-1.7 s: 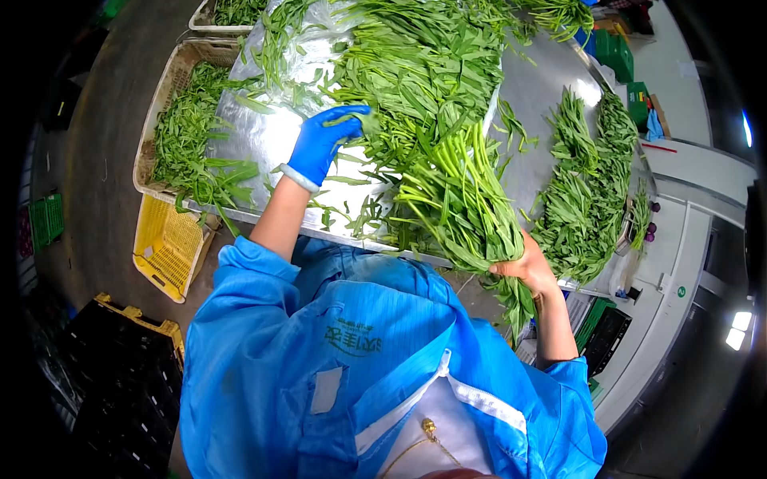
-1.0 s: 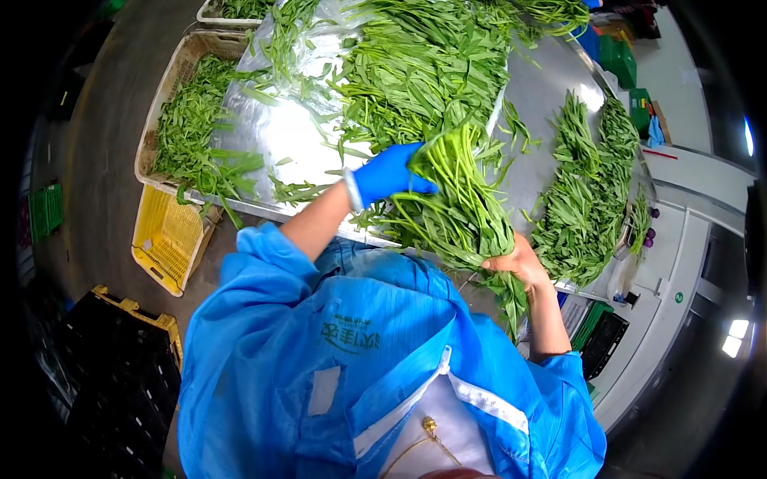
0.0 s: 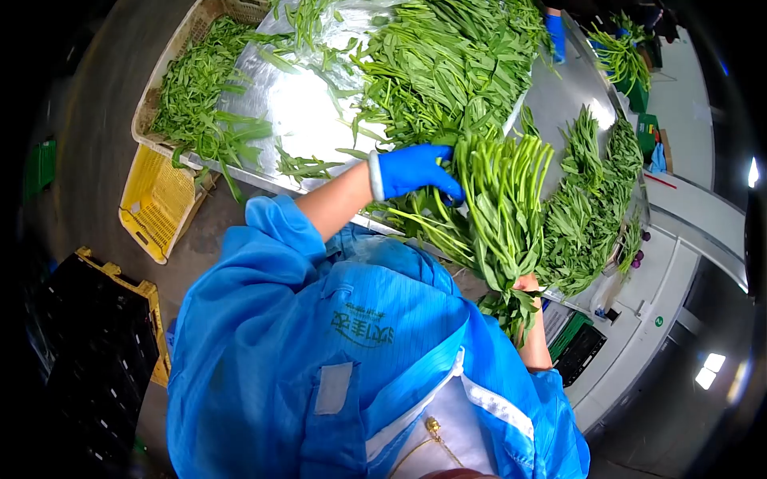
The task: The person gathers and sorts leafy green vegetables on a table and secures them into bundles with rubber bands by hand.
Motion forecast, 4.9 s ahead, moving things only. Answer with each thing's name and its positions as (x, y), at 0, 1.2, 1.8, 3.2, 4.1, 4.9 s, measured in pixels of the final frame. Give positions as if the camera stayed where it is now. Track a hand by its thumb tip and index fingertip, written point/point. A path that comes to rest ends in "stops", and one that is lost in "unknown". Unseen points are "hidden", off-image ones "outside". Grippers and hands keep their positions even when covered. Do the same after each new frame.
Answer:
bunch of water spinach: (503, 218) (525, 223) (468, 216) (469, 205) (475, 212) (475, 211)
left hand: (465, 192)/(483, 152) (462, 194)/(475, 178) (418, 143)/(438, 149) (423, 127)/(433, 120) (444, 191)/(449, 177) (438, 189)/(442, 180)
right hand: (503, 285)/(503, 259) (516, 297)/(517, 264) (527, 271)/(519, 209) (521, 267)/(516, 204) (505, 265)/(516, 207) (502, 267)/(517, 213)

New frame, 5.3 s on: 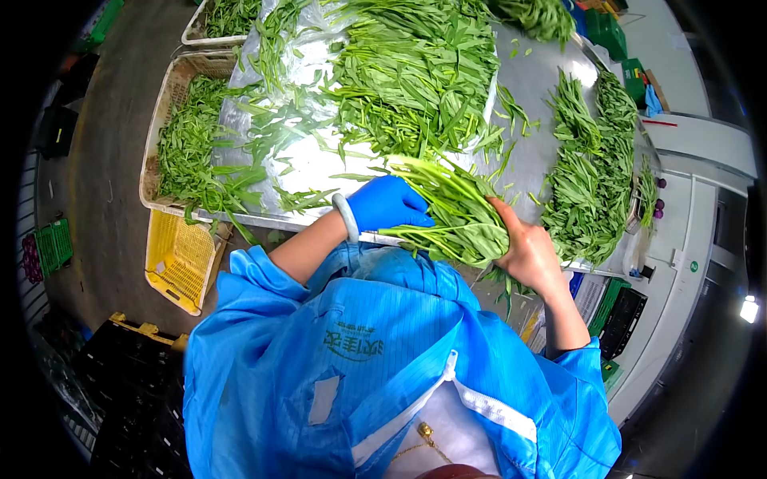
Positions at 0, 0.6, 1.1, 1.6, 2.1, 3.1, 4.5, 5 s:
bunch of water spinach: (458, 216) (469, 200) (468, 193) (457, 198) (449, 202) (461, 188) (457, 195) (454, 203)
left hand: (423, 229)/(419, 215) (330, 137)/(330, 121) (451, 190)/(451, 181) (435, 186)/(447, 173) (414, 184)/(416, 149) (357, 118)/(358, 109) (301, 113)/(293, 106) (424, 194)/(425, 189)
right hand: (505, 256)/(496, 198) (512, 254)/(513, 197) (509, 241)/(503, 184) (499, 240)/(493, 186) (491, 247)/(487, 191) (487, 245)/(490, 192) (493, 253)/(482, 215) (481, 263)/(473, 215)

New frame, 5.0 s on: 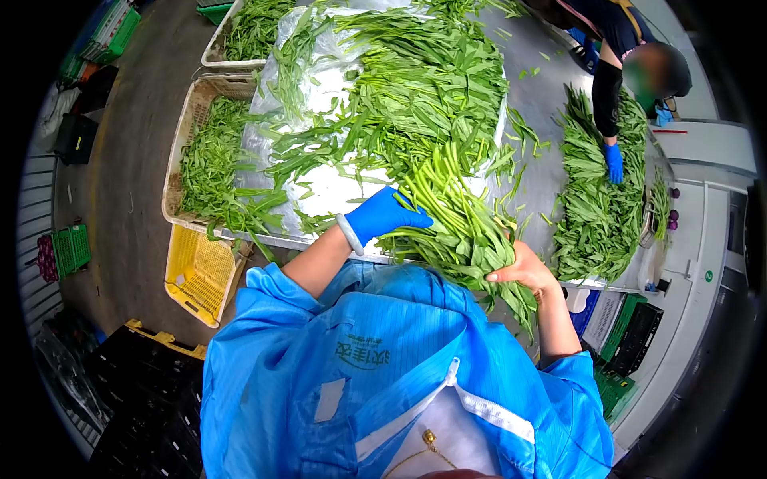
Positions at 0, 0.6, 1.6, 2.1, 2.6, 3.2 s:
bunch of water spinach: (463, 228) (449, 237) (458, 224) (467, 223) (469, 223) (474, 228)
left hand: (434, 221)/(435, 215) (397, 238)/(402, 225) (422, 214)/(423, 192) (377, 193)/(382, 165) (370, 183)/(371, 184) (439, 220)/(439, 215)

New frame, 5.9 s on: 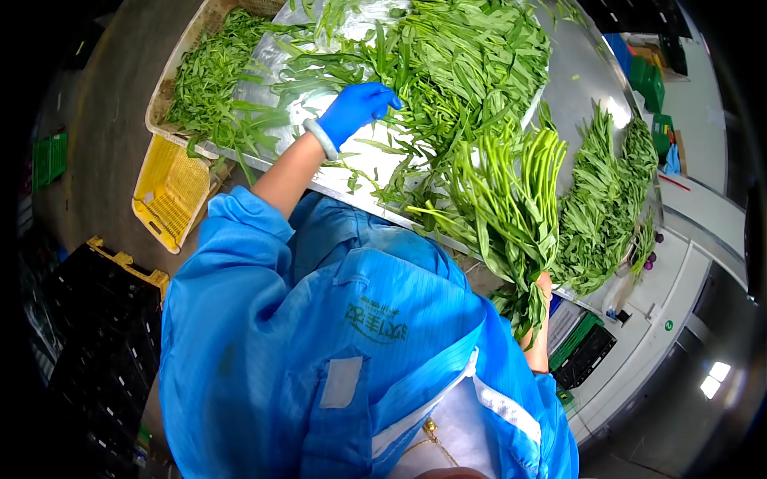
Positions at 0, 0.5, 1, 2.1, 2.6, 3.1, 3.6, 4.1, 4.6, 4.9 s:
bunch of water spinach: hidden hidden (496, 186) (476, 210) (506, 250) (592, 220) (599, 196) (561, 203) (557, 195) (558, 198)
left hand: (398, 109)/(404, 107) (413, 112)/(415, 94) (452, 179)/(474, 168) (486, 205)/(497, 200) (517, 247)/(517, 239) (539, 138)/(536, 135) (563, 246)/(562, 237) (542, 230)/(541, 232) (540, 229)/(543, 228) (543, 236)/(547, 228)

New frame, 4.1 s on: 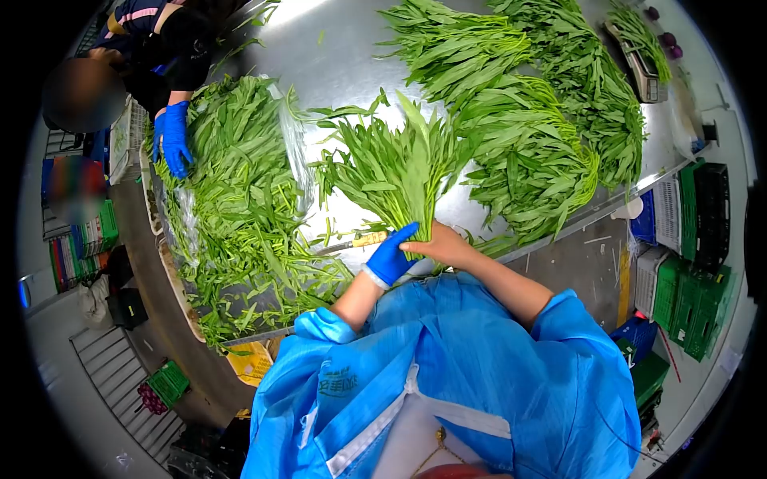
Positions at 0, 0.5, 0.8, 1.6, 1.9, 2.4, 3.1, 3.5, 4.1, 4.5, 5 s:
left hand: (409, 229)/(421, 224) (411, 227)/(420, 219) (416, 233)/(422, 214) (412, 229)/(425, 214) (408, 216)/(427, 209) (424, 224)/(430, 217) (407, 224)/(419, 216) (415, 224)/(422, 213) (404, 237)/(416, 221) (409, 240)/(419, 229) (396, 223)/(412, 212)
right hand: (407, 245)/(410, 232) (424, 224)/(447, 205) (426, 210)/(434, 200) (435, 196)/(438, 188) (420, 216)/(425, 208) (473, 213)/(479, 207) (407, 220)/(413, 216) (442, 195)/(445, 180) (406, 209)/(410, 202) (396, 208)/(406, 201) (404, 213)/(416, 217)

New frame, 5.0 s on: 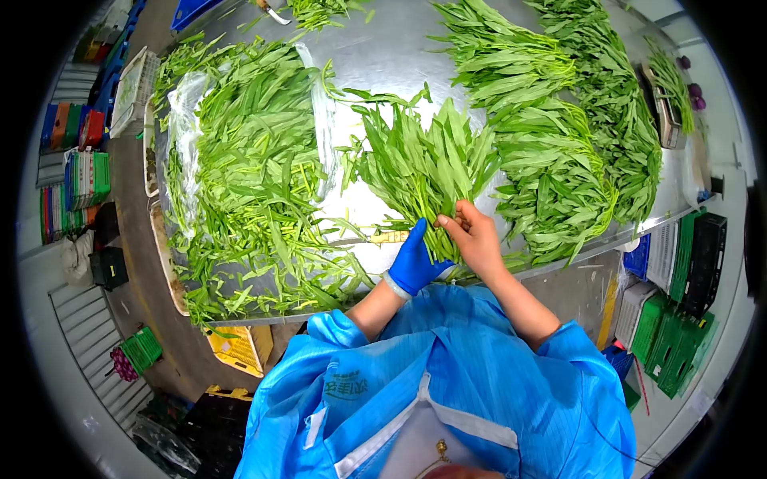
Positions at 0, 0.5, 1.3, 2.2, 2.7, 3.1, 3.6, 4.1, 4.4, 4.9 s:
bunch of water spinach: (429, 172) (432, 174) (433, 180) (442, 187) (466, 192) (467, 191) (469, 187) (475, 178) (453, 174) (450, 181)
smaller bunch of water spinach: hidden hidden hidden hidden (393, 188) (390, 185) (389, 173) (380, 186) (371, 183) (345, 181)
left hand: (429, 227)/(445, 218) (435, 229)/(449, 226) (447, 244)/(453, 226) (428, 245)/(434, 235) (404, 244)/(418, 234) (422, 234)/(419, 240) (426, 229)/(426, 225) (418, 248)/(409, 248) (413, 242)/(405, 244) (380, 225)/(376, 229)
right hand: (443, 219)/(455, 225) (409, 266)/(403, 241) (472, 227)/(473, 228) (444, 239)/(439, 232) (445, 247)/(442, 231) (447, 247)/(448, 229) (442, 245)/(445, 231) (457, 216)/(455, 212) (429, 236)/(429, 216) (433, 230)/(434, 210)

